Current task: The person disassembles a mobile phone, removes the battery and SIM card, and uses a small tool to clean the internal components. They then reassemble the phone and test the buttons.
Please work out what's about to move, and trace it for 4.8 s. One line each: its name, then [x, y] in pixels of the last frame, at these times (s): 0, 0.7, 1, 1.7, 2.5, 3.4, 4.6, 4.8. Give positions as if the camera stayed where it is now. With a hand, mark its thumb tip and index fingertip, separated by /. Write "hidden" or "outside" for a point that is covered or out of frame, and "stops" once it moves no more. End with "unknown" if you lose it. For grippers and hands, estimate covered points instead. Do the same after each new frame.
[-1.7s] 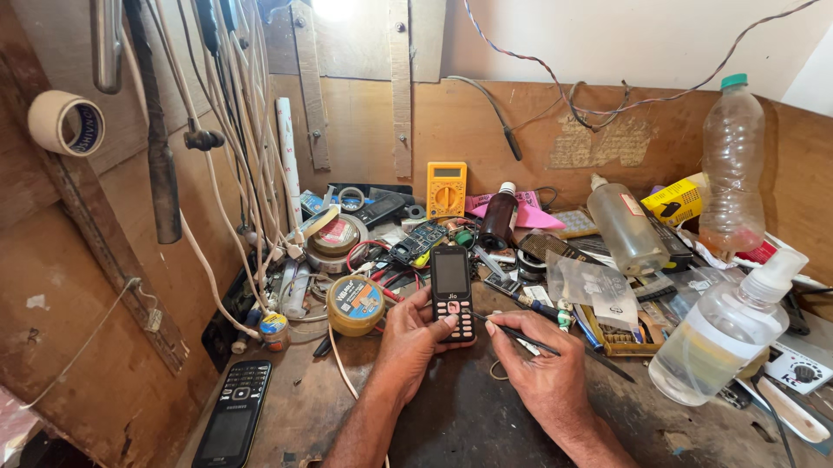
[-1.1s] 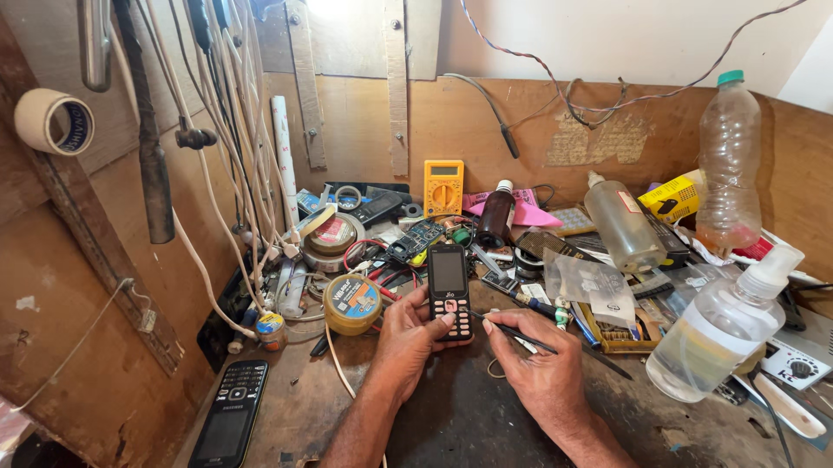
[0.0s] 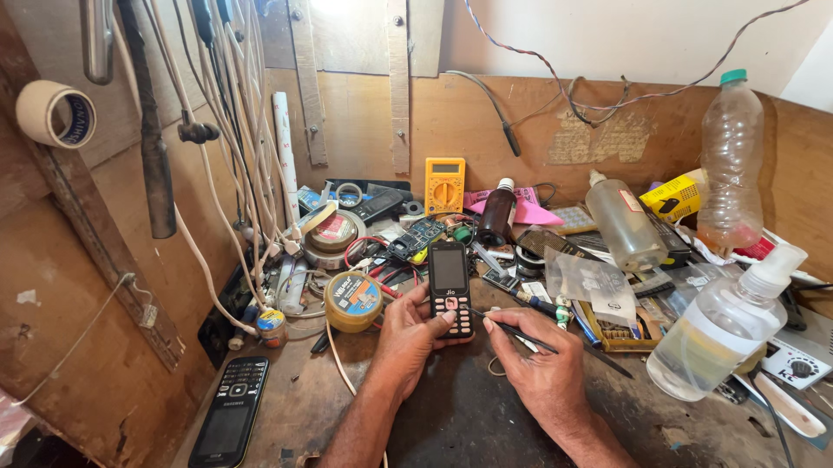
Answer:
black keypad phone with red trim: [450, 290] [449, 292] [447, 289] [425, 291] [445, 302] [448, 309] [439, 314] [439, 314]
black tweezers: [519, 333] [536, 333] [577, 300] hidden hidden hidden hidden hidden
flat black phone battery: hidden hidden hidden hidden hidden [531, 334] [566, 331] [563, 332]
small clear plastic bag: [588, 281] [588, 281] [588, 281] [588, 281] [588, 281] [588, 281] [561, 247] [519, 265]
left hand: [453, 313]/[454, 280] [452, 313]/[453, 282] [450, 315]/[443, 278] [415, 271]/[445, 278] [410, 274]/[457, 303] [464, 323]/[432, 283] [525, 245]/[518, 246] [475, 233]/[481, 229]
right hand: [491, 329]/[494, 316] [501, 323]/[511, 311] [547, 295]/[569, 294] [531, 308]/[511, 274] [463, 274]/[475, 286] [555, 308]/[540, 317] [571, 307]/[582, 305] [560, 313]/[553, 301]

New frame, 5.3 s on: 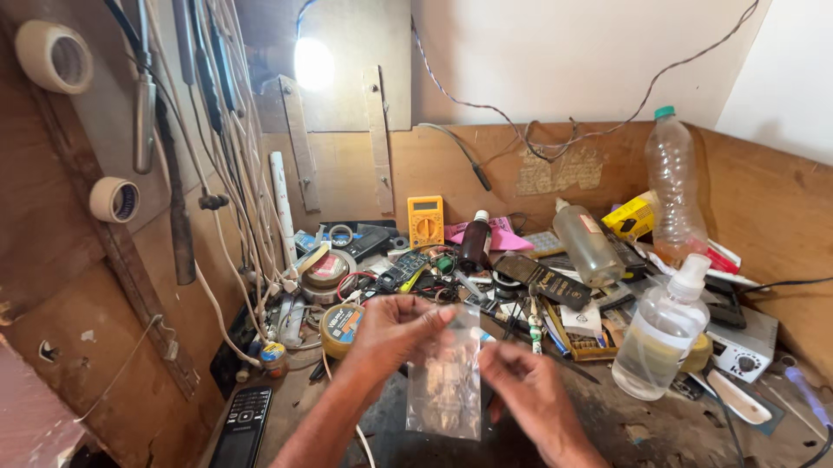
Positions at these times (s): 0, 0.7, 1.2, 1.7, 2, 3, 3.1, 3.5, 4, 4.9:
flat black phone battery: [543, 344] [541, 340] [501, 312] [484, 333] [476, 344] [463, 333] [465, 338] [482, 372] [456, 367] [480, 356]
small clear plastic bag: [445, 371] [464, 390] [460, 386] [460, 389] [457, 392] [459, 371] [460, 372] [467, 360] [464, 341] [479, 356]
left hand: [446, 314]/[443, 325] [459, 380]/[455, 383] [463, 375]/[451, 379] [467, 375]/[454, 378] [461, 368]/[452, 368] [453, 339]/[450, 328] [453, 336]/[450, 327] [448, 330]/[458, 326] [441, 305]/[449, 306] [438, 338]/[461, 337]
right hand: [483, 358]/[472, 361] [533, 348]/[549, 314] [509, 307]/[507, 286] [487, 323]/[495, 312] [478, 334]/[485, 325] [493, 308]/[485, 325] [491, 307]/[485, 324] [493, 297]/[492, 315] [470, 370]/[468, 351] [513, 364]/[488, 365]

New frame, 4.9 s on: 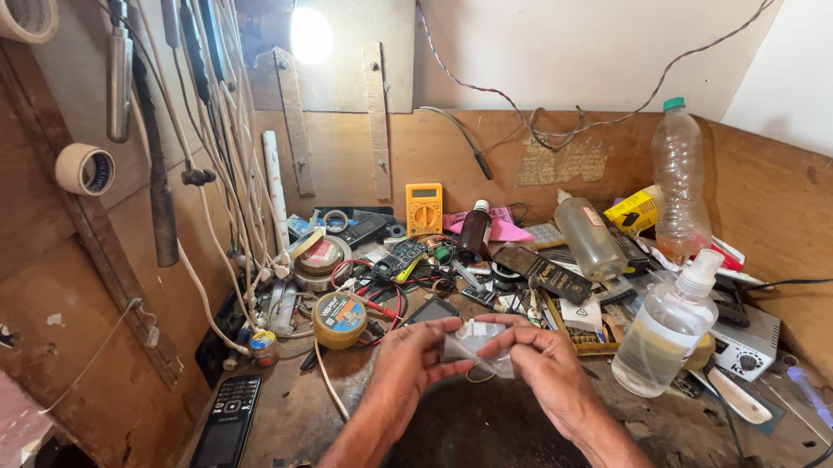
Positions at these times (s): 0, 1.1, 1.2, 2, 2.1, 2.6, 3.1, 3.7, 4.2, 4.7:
flat black phone battery: [476, 348] [471, 334] [469, 329] [561, 285] stops
small clear plastic bag: [476, 348] [471, 337] [469, 331] [561, 285] stops
flat pry tool with white, blue and yellow label: [505, 343] [505, 343] [505, 343] [505, 343] [505, 343] [505, 343] [505, 343] [505, 343] [505, 343] [505, 326]
left hand: [434, 329]/[457, 329] [468, 334]/[466, 333] [463, 330]/[459, 329] [535, 267]/[513, 251] [516, 264]/[502, 254] [439, 344]/[420, 300] [413, 291]/[436, 295] [404, 305]/[421, 309] [413, 310]/[421, 298] [431, 319]/[425, 303]
right hand: [510, 357]/[484, 358] [497, 337]/[489, 338] [507, 333]/[502, 333] [528, 343]/[529, 342] [531, 341]/[531, 337] [504, 349]/[512, 343] [490, 356]/[492, 339] [515, 336]/[519, 318] [475, 381]/[484, 363] [521, 342]/[526, 322]

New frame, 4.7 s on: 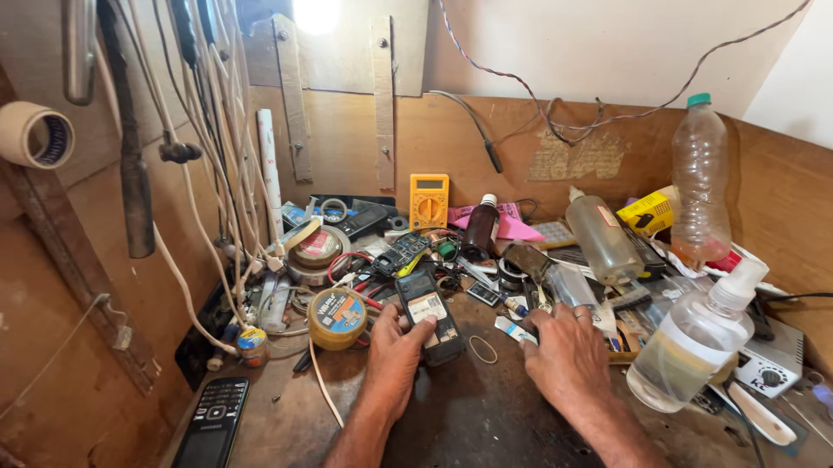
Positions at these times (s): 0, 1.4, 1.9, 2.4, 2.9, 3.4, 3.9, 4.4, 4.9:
flat pry tool with white, blue and yellow label: [517, 331] [516, 326] [539, 274] [520, 318] [493, 324] [485, 330] [475, 339] [483, 328] [498, 330]
right hand: [524, 345]/[530, 324] [510, 325]/[524, 319] [545, 282]/[551, 280] [500, 323]/[529, 306] [477, 321]/[484, 313] [465, 331]/[471, 314] [461, 330]/[465, 315] [462, 327]/[461, 323] [472, 320]/[475, 315]

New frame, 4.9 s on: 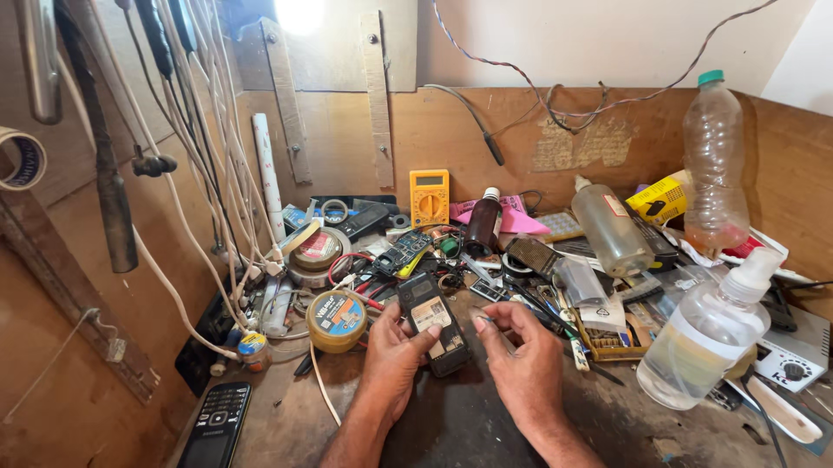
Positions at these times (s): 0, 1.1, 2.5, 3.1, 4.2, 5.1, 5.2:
black keypad phone with red trim: [433, 324] [439, 325] [446, 327] [448, 328] [446, 323] [420, 310] [420, 310]
flat pry tool with white, blue and yellow label: [495, 330] [465, 313] [474, 300] [476, 297] [486, 302] [487, 337] [487, 338]
left hand: [439, 326]/[427, 297] [447, 332]/[420, 273] [449, 334]/[423, 274] [452, 337]/[429, 274] [445, 325]/[424, 283] [434, 322]/[409, 281] [433, 323]/[410, 283]
right hand: [477, 317]/[481, 312] [464, 316]/[464, 299] [464, 301]/[467, 287] [468, 299]/[470, 281] [475, 300]/[473, 292] [469, 331]/[472, 316] [468, 332]/[471, 317]

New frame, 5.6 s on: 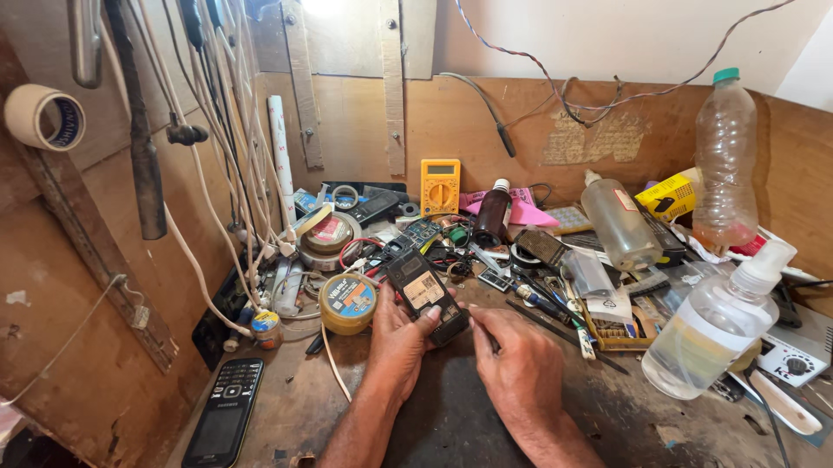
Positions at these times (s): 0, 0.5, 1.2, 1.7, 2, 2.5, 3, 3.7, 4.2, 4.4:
flat pry tool with white, blue and yellow label: [484, 331] [481, 320] [489, 326] [469, 315] [480, 312] [476, 327] [478, 310] [471, 323] [480, 325] [482, 329]
left hand: [441, 311]/[417, 268] [436, 310]/[423, 277] [441, 313]/[430, 279] [443, 311]/[428, 278] [441, 310]/[426, 278] [441, 313]/[430, 286] stops
right hand: [473, 322]/[475, 311] [470, 320]/[468, 313] [472, 317]/[476, 304] [468, 317]/[469, 306] [468, 308]/[469, 301] [468, 318]/[468, 305] [463, 308]/[463, 305] [466, 317]/[468, 307] stops

